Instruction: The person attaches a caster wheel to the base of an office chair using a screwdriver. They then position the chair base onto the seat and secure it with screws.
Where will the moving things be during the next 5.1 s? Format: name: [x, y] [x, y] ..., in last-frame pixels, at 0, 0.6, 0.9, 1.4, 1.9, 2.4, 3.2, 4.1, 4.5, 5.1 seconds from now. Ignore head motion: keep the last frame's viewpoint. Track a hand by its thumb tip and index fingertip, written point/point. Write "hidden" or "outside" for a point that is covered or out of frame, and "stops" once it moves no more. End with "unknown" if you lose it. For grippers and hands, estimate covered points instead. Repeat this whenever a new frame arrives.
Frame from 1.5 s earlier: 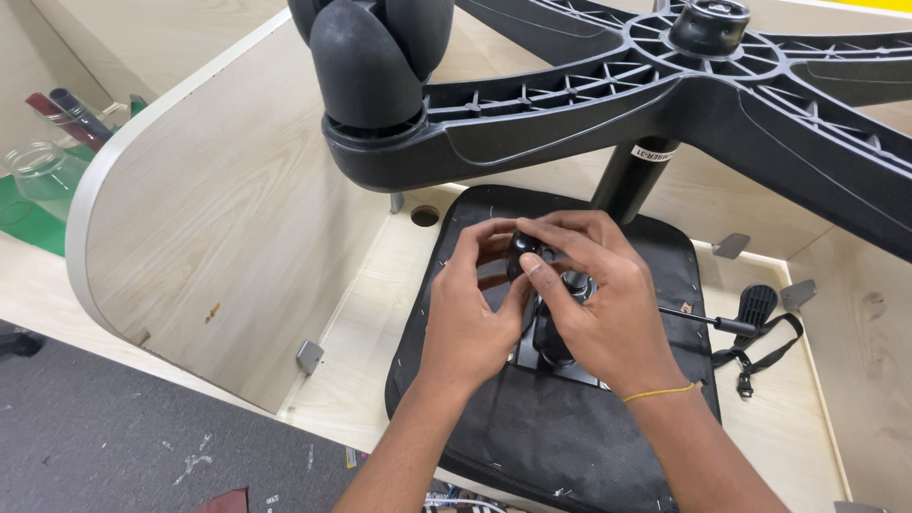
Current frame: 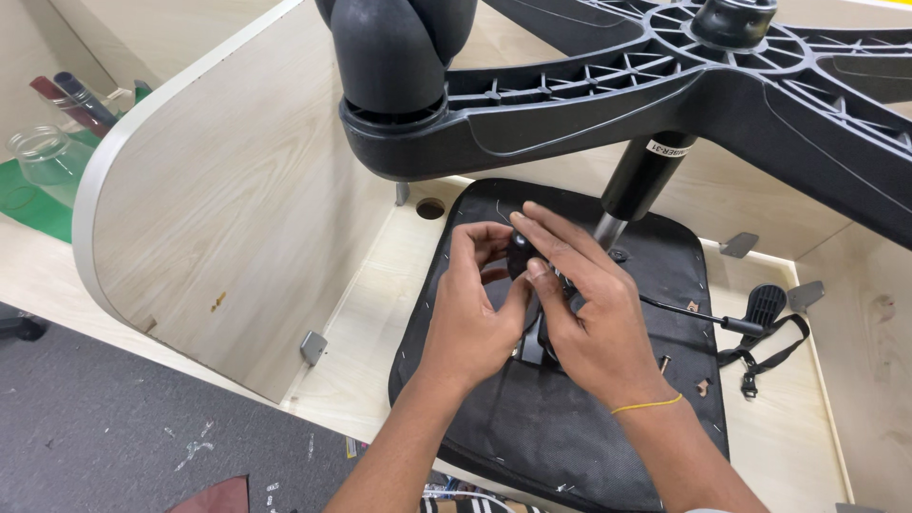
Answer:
black-handled screwdriver: [520, 259] [528, 268] [531, 271] [538, 265] [543, 266] [537, 267] [538, 269] [548, 268] [552, 264] [546, 260]
left hand: [537, 270]/[507, 231] [540, 281]/[521, 233] [544, 281]/[518, 225] [543, 278]/[539, 230] [551, 274]/[523, 221] [554, 277]/[536, 243] [566, 296]/[526, 252] [558, 286]/[535, 226] [552, 282]/[537, 238] [549, 279]/[540, 233]
right hand: [530, 271]/[518, 222] [530, 269]/[522, 229] [542, 262]/[527, 228] [549, 257]/[536, 223] [548, 256]/[531, 227] [541, 257]/[530, 215] [533, 267]/[527, 226] [559, 265]/[545, 229] [568, 255]/[555, 223] [549, 262]/[546, 217]

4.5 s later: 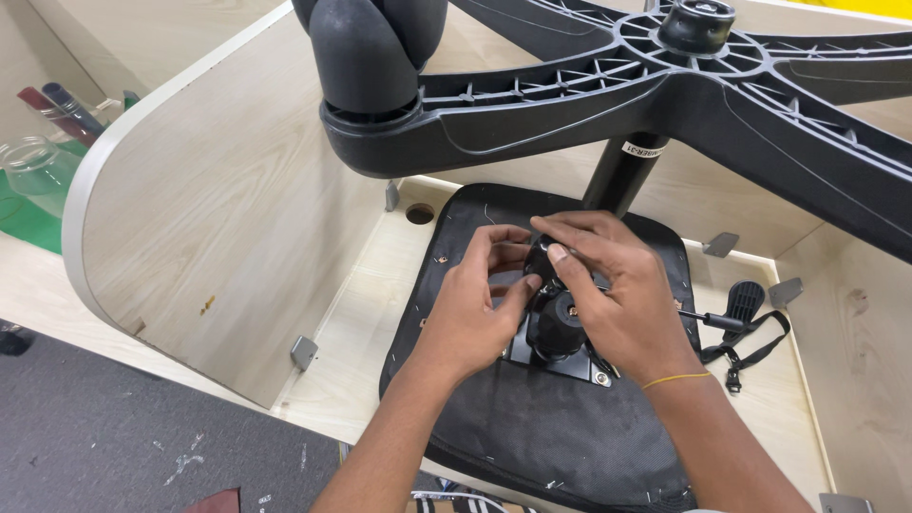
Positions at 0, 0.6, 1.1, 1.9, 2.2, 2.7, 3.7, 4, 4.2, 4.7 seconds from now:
black-handled screwdriver: [537, 262] [531, 258] [529, 253] [519, 263] [518, 257] [521, 259] [519, 267] [512, 279] [522, 276] [523, 278]
left hand: [538, 280]/[522, 237] [536, 277]/[525, 233] [534, 266]/[519, 218] [542, 281]/[507, 224] [537, 277]/[510, 211] [533, 277]/[503, 203] [530, 286]/[506, 222] [537, 303]/[504, 223] [533, 291]/[507, 254] [539, 293]/[510, 261]
right hand: [552, 252]/[539, 222] [534, 260]/[530, 217] [540, 255]/[532, 213] [517, 266]/[512, 224] [528, 251]/[513, 216] [533, 253]/[518, 217] [524, 269]/[510, 222] [515, 280]/[502, 239] [512, 281]/[516, 238] [511, 288]/[514, 240]

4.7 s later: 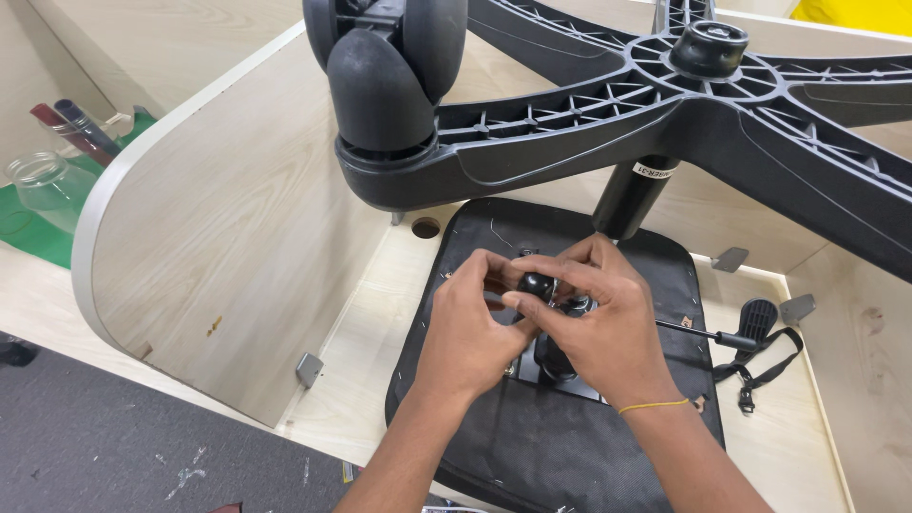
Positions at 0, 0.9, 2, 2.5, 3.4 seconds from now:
left hand: [546, 310]/[517, 277] [539, 307]/[515, 230] [537, 295]/[514, 257] [536, 297]/[510, 254] [531, 301]/[495, 243]
right hand: [517, 304]/[521, 256] [521, 287]/[508, 261] [536, 272]/[531, 239] [519, 276]/[510, 242] [500, 296]/[496, 254]

